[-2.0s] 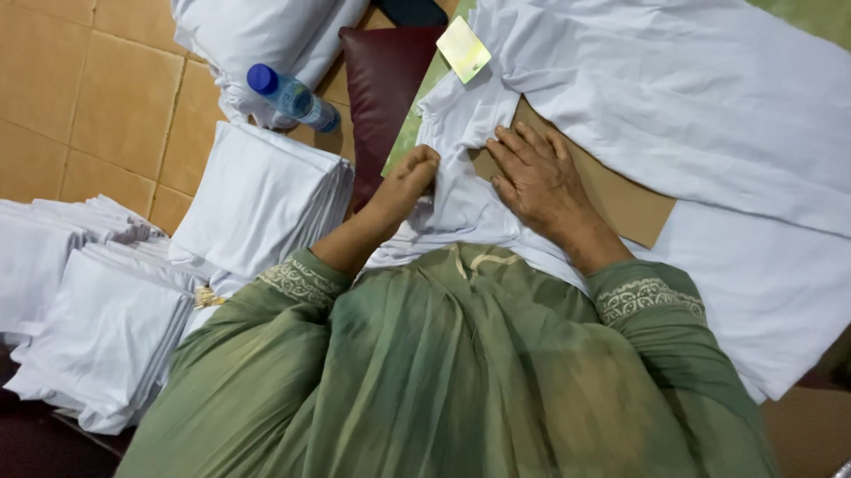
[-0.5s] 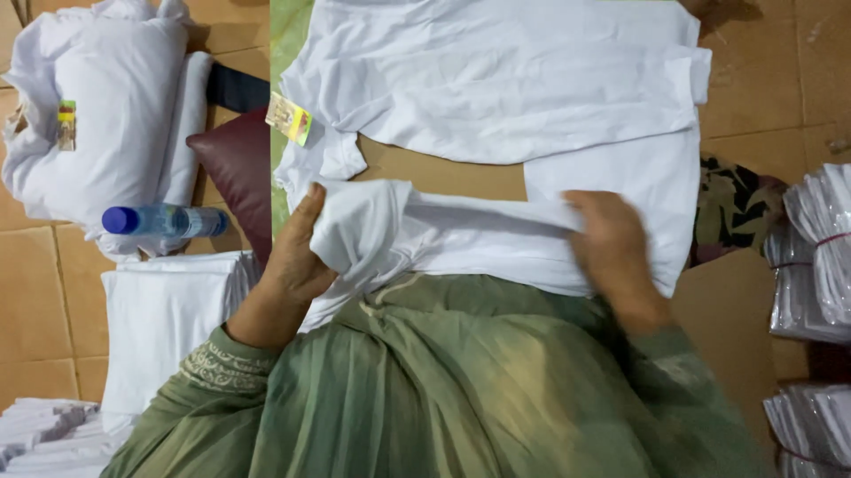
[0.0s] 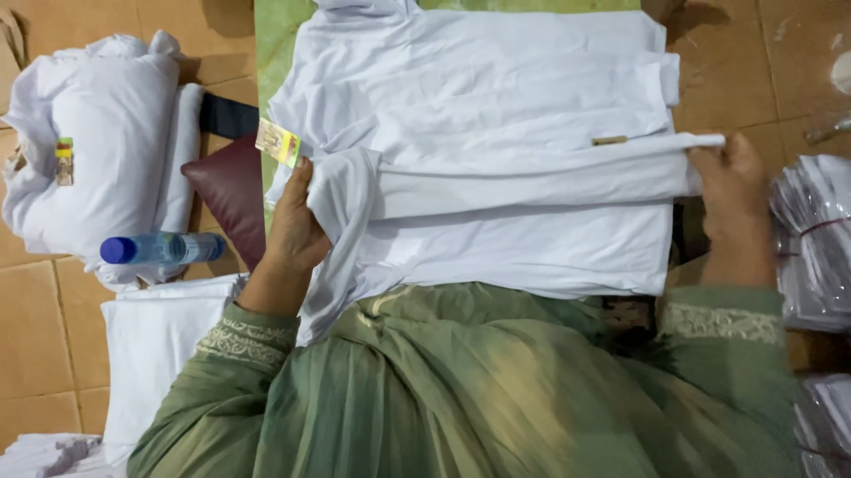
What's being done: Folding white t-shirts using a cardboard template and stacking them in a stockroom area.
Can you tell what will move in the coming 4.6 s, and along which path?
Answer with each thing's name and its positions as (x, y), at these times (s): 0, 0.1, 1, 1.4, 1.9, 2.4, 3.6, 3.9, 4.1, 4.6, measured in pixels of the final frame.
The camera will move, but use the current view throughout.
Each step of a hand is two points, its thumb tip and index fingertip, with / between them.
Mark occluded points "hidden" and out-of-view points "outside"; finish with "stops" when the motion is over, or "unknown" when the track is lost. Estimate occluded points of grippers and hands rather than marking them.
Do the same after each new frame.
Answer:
left hand: (307, 161)/(341, 156) (315, 163)/(342, 156) (323, 169)/(346, 167) (317, 172)/(352, 173) (310, 166)/(345, 167) (311, 165)/(339, 161) (324, 170)/(348, 165) (319, 188)/(349, 199) (374, 201)/(368, 158) (399, 194)/(375, 143)
right hand: (693, 147)/(702, 140) (672, 138)/(675, 131) (565, 168)/(587, 116) (468, 205)/(462, 188) (387, 195)/(369, 198) (597, 148)/(597, 109) (671, 90)/(665, 104) (612, 100)/(635, 62) (459, 170)/(471, 111) (616, 110)/(656, 78)

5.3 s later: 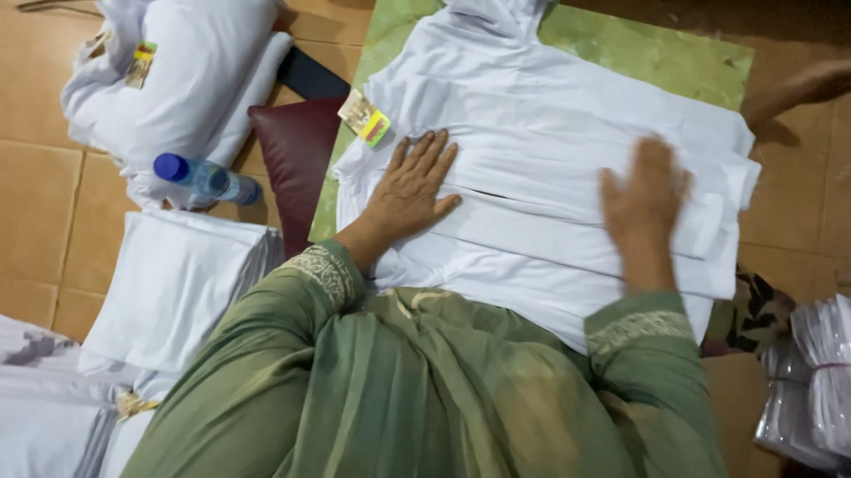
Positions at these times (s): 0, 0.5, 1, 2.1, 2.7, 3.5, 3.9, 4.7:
white long-sleeved t-shirt with tag: (532, 179) (529, 169) (527, 176) (522, 176) (525, 175) (516, 188) (480, 171) (485, 169)
left hand: (462, 200)/(455, 145) (451, 170)/(441, 118) (445, 171)/(437, 119) (446, 169)/(438, 117) (450, 170)/(440, 119) (474, 184)/(466, 131) (457, 176)/(462, 133) (502, 193)/(493, 150)
right hand: (607, 172)/(646, 140) (666, 174)/(708, 154) (649, 169)/(690, 143) (745, 186)/(755, 204) (716, 201)/(731, 203) (759, 220)/(729, 205) (495, 174)/(511, 145) (494, 210)/(491, 194)

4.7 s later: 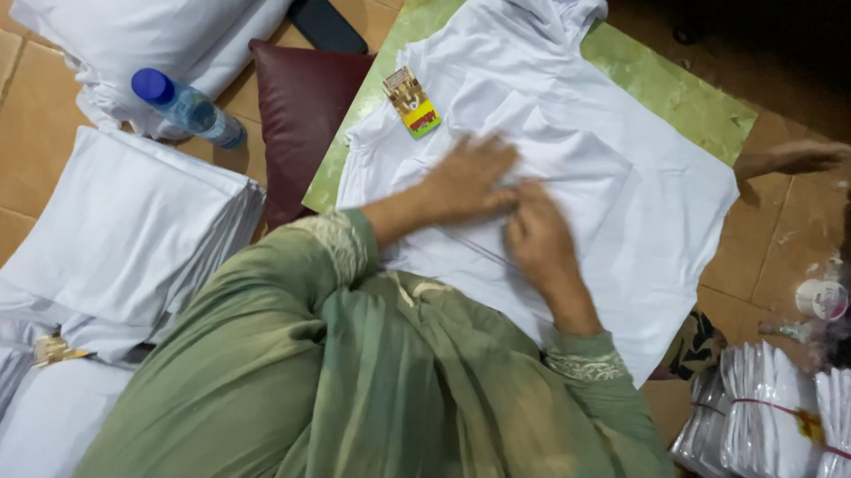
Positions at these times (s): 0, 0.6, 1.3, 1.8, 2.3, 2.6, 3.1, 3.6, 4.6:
white long-sleeved t-shirt with tag: (505, 173) (505, 173) (505, 173) (497, 173) (499, 173) (494, 172) (485, 175) (491, 175) (495, 180)
left hand: (517, 200)/(516, 156) (524, 104)/(511, 95) (529, 165)/(536, 116) (526, 170)/(528, 120) (517, 174)/(520, 120) (481, 197)/(483, 138) (478, 193)/(481, 135) (484, 191)/(481, 130) (399, 172)/(391, 137)
right hand: (505, 215)/(504, 198) (621, 166)/(622, 166) (531, 159)/(562, 126) (568, 180)/(607, 157) (516, 213)/(554, 180) (517, 213)/(556, 179) (514, 209)/(553, 176) (516, 213)/(556, 179) (514, 217)/(555, 183)

